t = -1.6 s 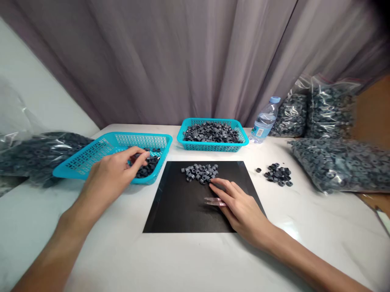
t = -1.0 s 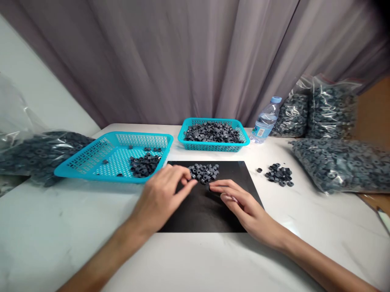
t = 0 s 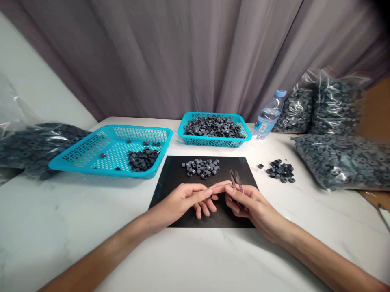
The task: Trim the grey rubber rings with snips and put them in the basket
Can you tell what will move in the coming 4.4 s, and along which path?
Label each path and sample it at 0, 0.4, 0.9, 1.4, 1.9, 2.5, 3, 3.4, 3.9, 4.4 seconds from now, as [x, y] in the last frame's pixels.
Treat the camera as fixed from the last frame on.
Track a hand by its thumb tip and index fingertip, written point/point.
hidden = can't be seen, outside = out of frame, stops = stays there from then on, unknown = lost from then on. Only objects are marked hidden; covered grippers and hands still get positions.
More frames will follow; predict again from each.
small metal snips with pink handles: [236, 187] [229, 191] stops
left hand: [215, 190]/[217, 203] [219, 190]/[222, 213] [216, 191]/[223, 206] [216, 191]/[223, 208] [217, 196]/[223, 208] [218, 196]/[225, 206] [217, 195]/[225, 205] [216, 195]/[225, 209] stops
right hand: [226, 186]/[212, 192] [216, 201]/[216, 200] [218, 193]/[221, 201] [219, 193]/[223, 203] stops

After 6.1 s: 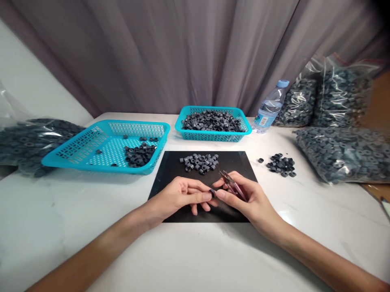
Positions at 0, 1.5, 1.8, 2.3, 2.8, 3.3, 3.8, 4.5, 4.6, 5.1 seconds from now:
small metal snips with pink handles: [232, 185] [230, 185] [232, 186] [235, 180] [232, 183] [230, 184] [230, 185] [219, 190] [213, 196] [214, 181]
left hand: [216, 197]/[217, 198] [215, 191]/[219, 182] [214, 189]/[220, 185] [218, 193]/[218, 186] [219, 195]/[218, 188] [216, 194]/[219, 190] [217, 196]/[220, 190] [180, 161]/[182, 160] [159, 149]/[160, 151] [132, 148]/[125, 155]
right hand: [218, 192]/[215, 190] [218, 189]/[215, 193] [219, 188]/[219, 196] [225, 178]/[224, 191] [217, 188]/[223, 196] [217, 190]/[220, 197] [218, 191]/[222, 198] [216, 193]/[214, 202] [216, 198]/[208, 200] [221, 182]/[208, 172]

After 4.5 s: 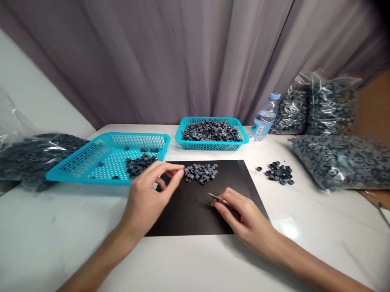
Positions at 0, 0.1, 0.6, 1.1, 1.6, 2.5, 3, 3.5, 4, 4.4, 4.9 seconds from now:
small metal snips with pink handles: [221, 200] [215, 207] [215, 191] [216, 191] [225, 189] [228, 189] [229, 186] [226, 195] stops
grey rubber ring: hidden hidden hidden hidden [206, 192] [205, 194] [208, 195] [207, 191] [206, 191] [210, 196] [212, 198]
left hand: [181, 173]/[184, 171] [161, 162]/[163, 163] [136, 160]/[128, 167] [142, 163]/[135, 168] [170, 166]/[170, 166] [205, 199]/[209, 192] [207, 202]/[214, 192] [206, 196]/[215, 183] [206, 192]/[206, 188] [209, 196]/[212, 192] [215, 203]/[216, 194]
right hand: [218, 204]/[216, 213] [218, 209]/[210, 211] [222, 192]/[209, 182] [224, 194]/[210, 183] [224, 193]/[210, 192] [226, 192]/[211, 193] [232, 187]/[218, 192] [233, 198]/[219, 191] [227, 204]/[218, 190] [229, 202]/[220, 188] [231, 200]/[222, 188]

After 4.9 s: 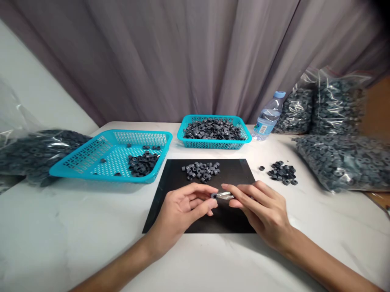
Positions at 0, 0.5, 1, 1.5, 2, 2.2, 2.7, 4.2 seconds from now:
grey rubber ring: [214, 196] [215, 197] [216, 199] [217, 200] [218, 201] stops
left hand: [218, 202]/[218, 192] [219, 203]/[219, 194] [221, 204]/[221, 195] [220, 205]/[221, 197] [220, 206]/[223, 200] stops
right hand: [234, 199]/[225, 186] [233, 200]/[225, 186] [234, 200]/[226, 187] [235, 201]/[226, 185] [233, 201]/[227, 187] [239, 200]/[231, 185] [236, 202]/[225, 188] [235, 203]/[230, 194]

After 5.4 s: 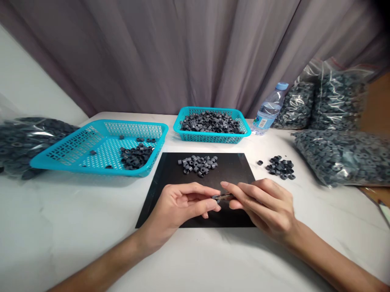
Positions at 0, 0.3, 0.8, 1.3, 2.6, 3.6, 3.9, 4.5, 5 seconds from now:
right hand: [233, 197]/[225, 186] [232, 197]/[225, 187] [235, 196]/[227, 178] [232, 196]/[226, 184] [232, 197]/[228, 187] [234, 197]/[227, 187] [234, 196]/[227, 187] [234, 198]/[227, 184] [234, 198]/[227, 187]

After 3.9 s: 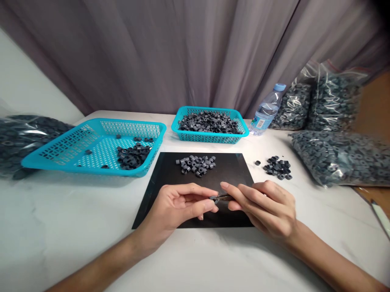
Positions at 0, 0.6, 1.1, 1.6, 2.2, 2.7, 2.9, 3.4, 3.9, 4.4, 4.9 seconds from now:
small metal snips with pink handles: [224, 198] [226, 199] [225, 200] [227, 201] [228, 199] [233, 185] [235, 173] [237, 171] [233, 174] stops
grey rubber ring: [214, 200] [215, 201] [215, 202] [216, 204] [217, 204] [215, 201] [215, 201] [209, 192] [204, 191] [198, 193] [199, 190]
left hand: [216, 204]/[219, 196] [217, 206]/[220, 197] [217, 207]/[220, 199] [218, 207]/[222, 200] [218, 206]/[222, 199] [219, 208]/[220, 196] [219, 210]/[219, 196] [210, 187]/[215, 193] [206, 184]/[208, 192] [201, 183]/[208, 191] [197, 182]/[207, 193]
right hand: [232, 197]/[225, 187] [232, 198]/[225, 185] [232, 198]/[225, 188] [232, 201]/[226, 191] [235, 200]/[226, 187] [240, 186]/[233, 171] [240, 177]/[232, 161] [242, 175]/[234, 172] [237, 178]/[232, 176] [235, 179]/[231, 177] [234, 179]/[231, 177]

